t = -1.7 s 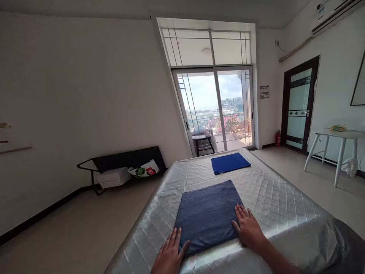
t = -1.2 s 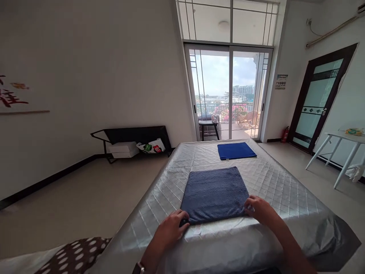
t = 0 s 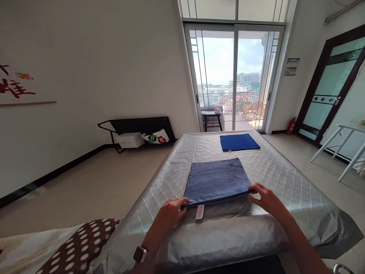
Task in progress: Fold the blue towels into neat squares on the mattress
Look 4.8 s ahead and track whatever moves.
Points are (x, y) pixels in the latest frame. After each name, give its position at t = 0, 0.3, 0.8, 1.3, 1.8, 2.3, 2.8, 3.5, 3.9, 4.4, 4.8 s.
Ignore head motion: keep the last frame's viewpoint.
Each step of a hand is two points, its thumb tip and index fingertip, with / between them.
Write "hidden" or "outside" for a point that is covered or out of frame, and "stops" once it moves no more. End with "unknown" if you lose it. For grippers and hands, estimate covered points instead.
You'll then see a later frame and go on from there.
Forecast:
gray-blue folded towel: (217, 180) (219, 179) (223, 194) (238, 186) (243, 161) (238, 128) (237, 142) (235, 141) hidden hidden hidden
bright blue folded towel: (239, 142) (239, 142) (239, 142) (239, 142) (239, 142) (239, 142) (239, 142) (237, 144) (229, 135) (222, 169) (218, 131)
left hand: (184, 207)/(190, 203) (183, 202)/(187, 201) (172, 206)/(180, 196) (164, 177)/(170, 163) (214, 134)/(215, 138) (220, 136)/(224, 137) (224, 152)/(225, 152) (219, 149)/(220, 149) (196, 132)/(196, 132) (186, 139)/(190, 140) (183, 134)/(188, 133)
right hand: (249, 193)/(246, 191) (254, 187)/(250, 187) (275, 185)/(267, 179) (320, 160)/(307, 161) (268, 129)/(265, 131) (259, 130)/(257, 130) (259, 146)/(256, 146) (257, 143)/(256, 143) (262, 130)/(257, 129) (255, 136)/(253, 140) (247, 128)/(245, 129)

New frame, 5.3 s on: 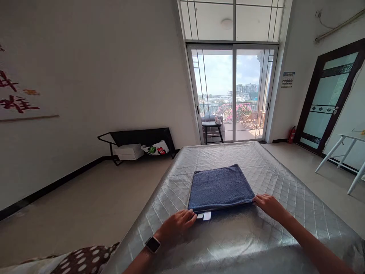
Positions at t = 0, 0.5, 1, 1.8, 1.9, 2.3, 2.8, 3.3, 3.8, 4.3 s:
gray-blue folded towel: (220, 187) (221, 201) (223, 202) stops
left hand: (186, 218)/(197, 218) (188, 236)/(190, 240) (201, 231)/(205, 229) (211, 218)/(211, 219) (224, 216)/(224, 209) (201, 226)/(195, 210) (216, 211)/(211, 198) (221, 209)/(214, 198) (199, 222)/(192, 209) (216, 189)/(213, 183)
right hand: (255, 201)/(254, 206) (260, 221)/(259, 224) (258, 221)/(259, 225) (262, 223)/(257, 225) (262, 223)/(256, 225) (262, 224)/(255, 222) (240, 205)/(241, 194) (241, 207)/(243, 195) (235, 185)/(234, 178) (234, 178)/(235, 173)

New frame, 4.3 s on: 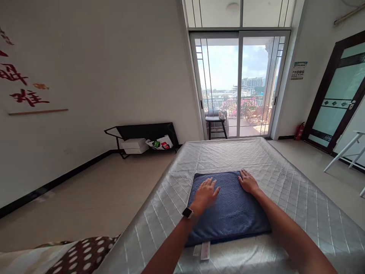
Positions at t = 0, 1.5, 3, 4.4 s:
left hand: (218, 187)/(216, 181) (239, 175)/(239, 174) (220, 177)/(217, 174) (203, 184)/(195, 180)

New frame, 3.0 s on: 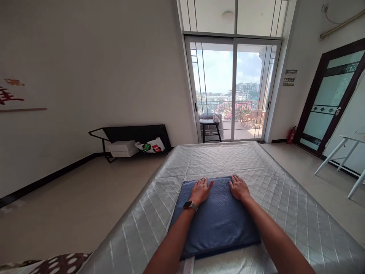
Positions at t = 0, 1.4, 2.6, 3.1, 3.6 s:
left hand: (211, 182)/(208, 179) (192, 190)/(184, 186) (193, 226)/(192, 211) (174, 237)/(176, 230) (174, 255)/(177, 251)
right hand: (229, 181)/(231, 175) (230, 181)/(231, 175) (236, 213)/(236, 198) (247, 238)/(241, 234) (253, 241)/(245, 235)

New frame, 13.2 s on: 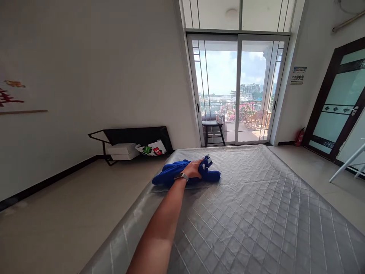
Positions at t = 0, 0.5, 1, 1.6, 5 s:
long bright blue towel: (170, 176) (176, 178) (217, 245) outside (236, 258)
left hand: (199, 174)/(203, 160) (181, 171)/(182, 165) (207, 242)/(219, 229) outside outside

